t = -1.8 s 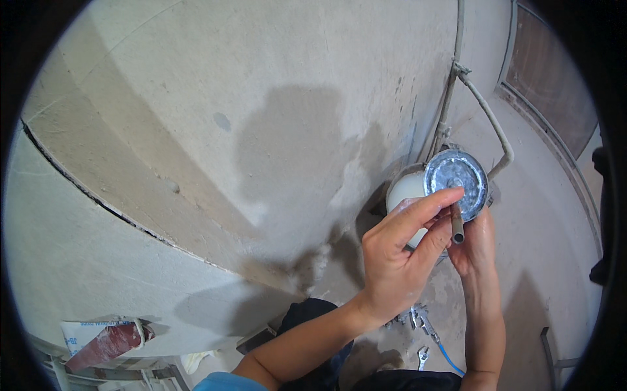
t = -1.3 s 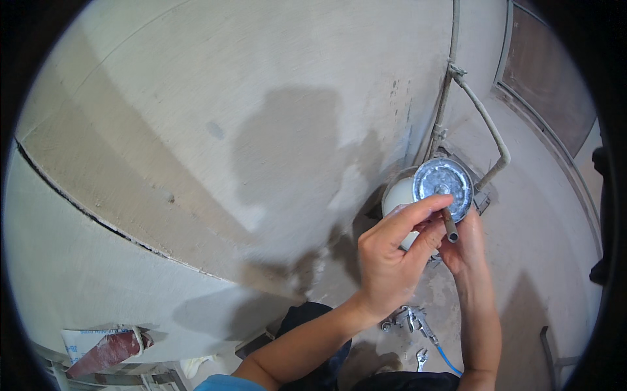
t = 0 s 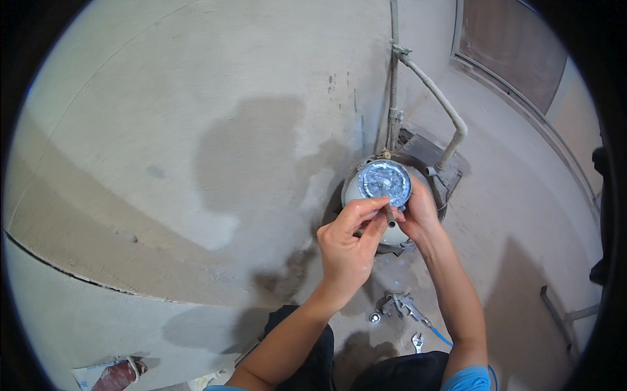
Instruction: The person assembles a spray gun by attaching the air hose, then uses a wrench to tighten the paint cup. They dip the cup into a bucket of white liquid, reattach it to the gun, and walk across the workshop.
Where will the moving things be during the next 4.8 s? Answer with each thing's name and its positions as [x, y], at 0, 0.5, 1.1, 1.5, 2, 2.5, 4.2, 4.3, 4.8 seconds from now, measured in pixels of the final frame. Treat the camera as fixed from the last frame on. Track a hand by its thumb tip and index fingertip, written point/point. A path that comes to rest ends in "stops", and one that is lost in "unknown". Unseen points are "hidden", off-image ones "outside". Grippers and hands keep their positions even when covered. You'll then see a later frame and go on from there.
metal paint cup lid with siphon tube: [384, 185] [375, 191] [392, 183] [407, 174] [413, 167] [411, 166] [405, 169] [404, 170] [462, 202]
left hand: [386, 216]/[382, 200] [387, 212]/[384, 203] [381, 205]/[386, 196] [410, 175]/[415, 189] [410, 167]/[421, 185] [405, 168]/[419, 189] [398, 169]/[412, 185] [398, 170]/[412, 186] [450, 238]/[453, 233]
right hand: [399, 175]/[385, 172] [387, 183]/[376, 183] [407, 169]/[399, 170] [419, 162]/[413, 162] [427, 157]/[418, 162] [425, 163]/[413, 165] [416, 164]/[404, 168] [417, 163]/[403, 168] [479, 189]/[481, 167]

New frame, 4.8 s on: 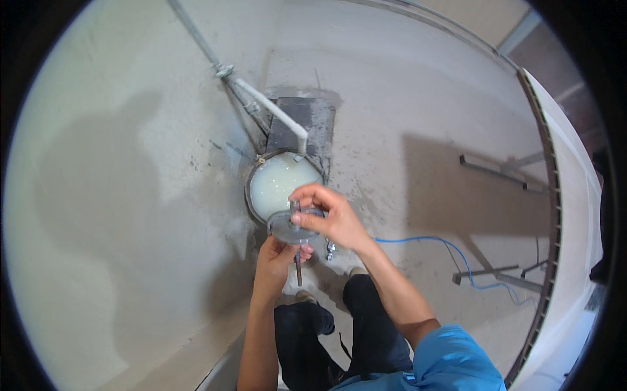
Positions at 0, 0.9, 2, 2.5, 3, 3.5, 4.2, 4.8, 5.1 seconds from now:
metal paint cup lid with siphon tube: [295, 226] outside hidden hidden hidden hidden hidden hidden outside
left hand: [300, 245]/[304, 236] outside unknown
right hand: [296, 223]/[296, 200] [426, 387]/[428, 385] outside outside outside unknown

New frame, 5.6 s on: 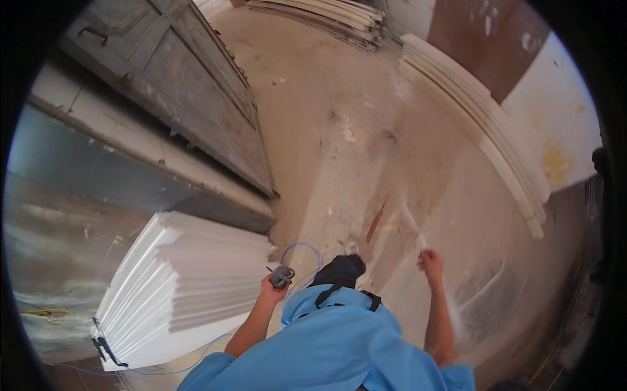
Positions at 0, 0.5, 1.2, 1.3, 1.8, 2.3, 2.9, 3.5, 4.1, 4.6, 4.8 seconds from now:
metal paint cup lid with siphon tube: [281, 277] [300, 146] [282, 93] [277, 77] [268, 40] [262, 38] [248, 16] [236, 16] [220, 11] [216, 13] [215, 11]
left hand: [270, 272]/[280, 268] [289, 142]/[297, 141] [273, 93]/[280, 91] [269, 77]/[276, 76] [261, 39]/[266, 39] [256, 39]/[259, 38] [243, 16]/[246, 16] [233, 17]/[234, 17] [216, 12]/[218, 11] [215, 13]/[216, 14] [211, 11]/[212, 12]
right hand: [421, 254]/[420, 254] [418, 240]/[417, 244] [381, 50]/[380, 53] [377, 64]/[376, 67] [357, 48]/[358, 50] outside outside outside unknown

